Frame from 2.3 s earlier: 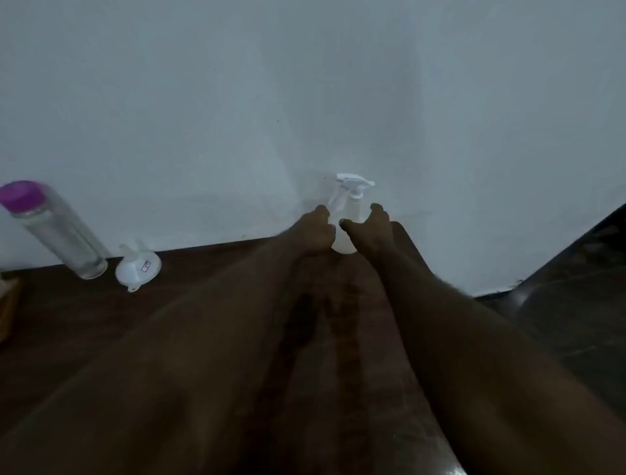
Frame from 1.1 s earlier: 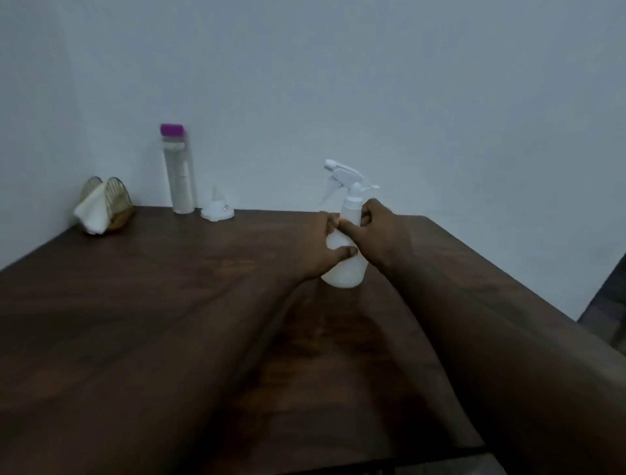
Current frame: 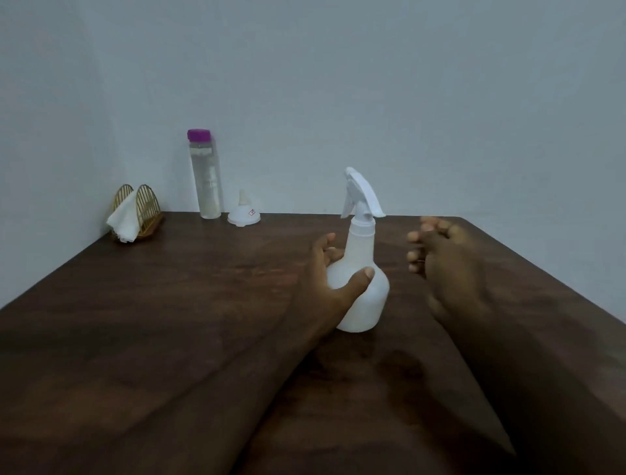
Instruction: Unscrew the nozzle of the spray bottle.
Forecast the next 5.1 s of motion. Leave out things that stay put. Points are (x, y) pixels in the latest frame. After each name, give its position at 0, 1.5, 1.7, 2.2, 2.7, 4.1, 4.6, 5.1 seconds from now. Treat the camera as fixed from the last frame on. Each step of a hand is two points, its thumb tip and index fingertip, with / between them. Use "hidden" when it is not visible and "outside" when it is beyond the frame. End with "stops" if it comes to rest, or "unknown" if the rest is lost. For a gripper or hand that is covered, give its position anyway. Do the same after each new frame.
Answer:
white plastic spray bottle body: (359, 286) (350, 289) (347, 290) (347, 289) (340, 288) stops
white trigger spray nozzle with tube: (362, 197) (347, 198) (346, 198) (347, 197) (337, 197) stops
left hand: (373, 271)/(336, 232) (372, 260)/(311, 203) (374, 258)/(312, 201) (367, 260)/(328, 205) (364, 253)/(304, 205) (365, 254)/(299, 205) stops
right hand: (427, 225)/(418, 222) (329, 231)/(348, 225) (332, 227)/(343, 224) (339, 232)/(332, 234) (330, 230)/(356, 197) (335, 226)/(362, 181) (323, 226)/(361, 172) (322, 226)/(361, 180)

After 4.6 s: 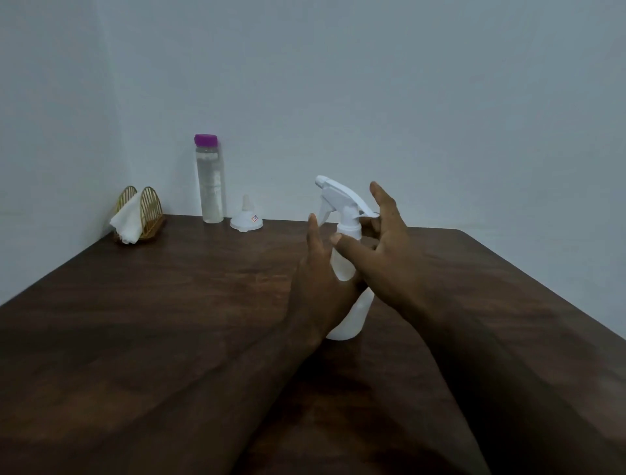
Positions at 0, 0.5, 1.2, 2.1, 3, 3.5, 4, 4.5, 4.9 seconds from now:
white plastic spray bottle body: (345, 294) (345, 293) (345, 294) (341, 293) (339, 283) (322, 248) stops
white trigger spray nozzle with tube: (343, 201) (343, 201) (344, 201) (341, 200) (428, 156) (472, 243) (465, 248) (461, 247) (453, 256)
left hand: (374, 263)/(310, 213) (373, 263)/(306, 212) (375, 267)/(309, 212) (369, 264)/(304, 210) (356, 256)/(337, 232) (336, 251)/(320, 226) (331, 257)/(322, 228) stops
right hand: (333, 232)/(370, 181) (331, 232)/(370, 189) (335, 230)/(368, 191) (342, 230)/(364, 185) (414, 159)/(425, 151) (467, 240)/(452, 239) (471, 242)/(453, 236) (470, 242)/(450, 234) (462, 250)/(443, 240)

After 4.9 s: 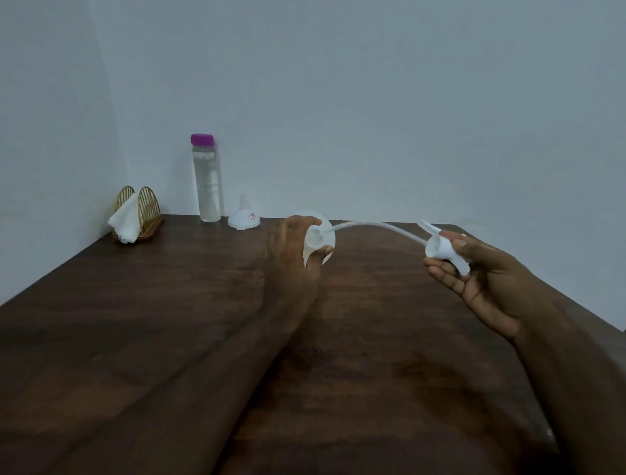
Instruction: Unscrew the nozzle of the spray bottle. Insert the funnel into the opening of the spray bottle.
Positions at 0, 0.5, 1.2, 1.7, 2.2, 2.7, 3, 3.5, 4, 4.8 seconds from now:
white plastic spray bottle body: (316, 239) (316, 241) (315, 245) (313, 247) (320, 264) (323, 274) (323, 272) (325, 272) (320, 248) (320, 248)
white trigger spray nozzle with tube: (445, 248) (454, 239) (453, 247) (487, 243) (558, 249) (475, 298) (472, 303) stops
left hand: (325, 249)/(314, 223) (325, 249)/(317, 221) (329, 249)/(317, 221) (330, 248)/(317, 218) (342, 243)/(318, 214) (343, 242)/(319, 216) (338, 245)/(317, 225) (328, 231)/(312, 222) (224, 239)/(219, 249) (200, 241)/(166, 221)
right hand: (454, 242)/(435, 233) (453, 240)/(438, 234) (466, 240)/(447, 233) (499, 231)/(489, 222) (539, 256)/(544, 252) (489, 316)/(476, 307) (466, 320)/(478, 311) (447, 303)/(430, 282) (225, 295)/(224, 290) (189, 193)/(217, 181)

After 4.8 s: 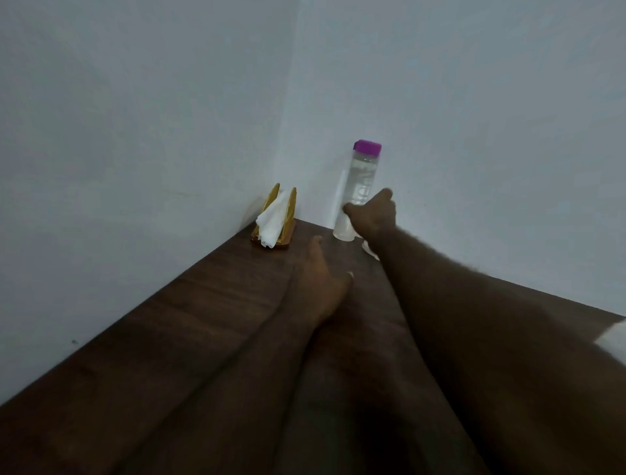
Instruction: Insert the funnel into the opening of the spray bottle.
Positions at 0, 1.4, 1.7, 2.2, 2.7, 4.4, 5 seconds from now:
clear water bottle: (356, 196) (347, 246) (399, 290) (493, 380) (478, 376) (322, 316) (322, 316)
purple bottle cap: (367, 148) (351, 188) (428, 207) (618, 268) (594, 254) (359, 191) (359, 191)
left hand: (354, 272)/(316, 234) (311, 276)/(298, 276) (423, 323)/(401, 285) (547, 384)/(494, 366) outside (546, 390)/(524, 359) (417, 287)/(385, 274)
right hand: (346, 207)/(376, 199) (343, 236)/(364, 207) (398, 279)/(423, 234) (548, 372)/(518, 328) (465, 374)/(463, 351) unknown

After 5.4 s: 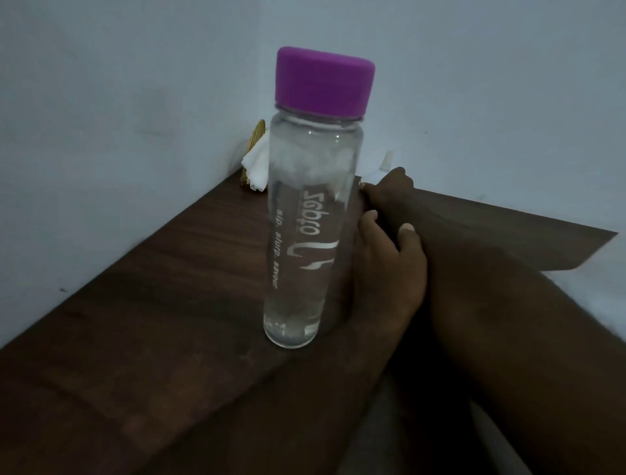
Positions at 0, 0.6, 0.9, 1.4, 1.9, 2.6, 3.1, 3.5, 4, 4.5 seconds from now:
white plastic spray bottle body: (599, 289) (599, 289) (599, 289) (599, 289) (594, 318) (563, 316) (562, 315) (571, 318) (573, 318) (569, 323)
small white funnel: (379, 173) (390, 202) (423, 186) (572, 147) outside outside outside outside outside outside
left hand: (406, 221)/(374, 203) (408, 261)/(359, 207) (405, 212)/(410, 214) outside/(602, 189) outside/(550, 255) (611, 304)/(519, 254) (611, 302)/(518, 253) (613, 300)/(533, 256) (617, 304)/(524, 255) (622, 262)/(542, 230)

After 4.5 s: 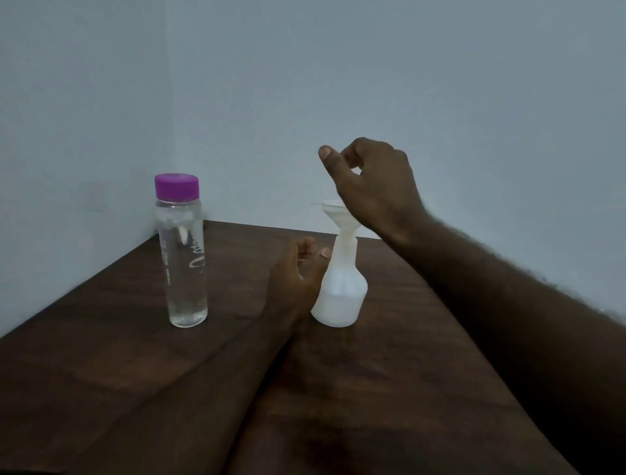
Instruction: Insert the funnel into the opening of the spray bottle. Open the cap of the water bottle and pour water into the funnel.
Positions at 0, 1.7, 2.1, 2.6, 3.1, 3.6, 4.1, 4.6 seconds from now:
clear water bottle: (183, 262) (220, 263) (224, 265) stops
purple bottle cap: (177, 187) (215, 185) (212, 186) (208, 187) (219, 192) (217, 191) (219, 197) (216, 197)
left hand: (330, 248)/(317, 241) (244, 244)/(220, 226) (250, 250)/(214, 214) (247, 259)/(223, 226) (248, 258)/(224, 230) (247, 257)/(221, 230) (248, 257)/(222, 227) (248, 257)/(218, 226)
right hand: (326, 142)/(337, 164) (189, 188)/(226, 200) (194, 177)/(211, 182) (171, 181)/(219, 199) (210, 193)/(197, 169) (203, 193)/(198, 166) (182, 182)/(215, 171) (178, 178)/(229, 188)

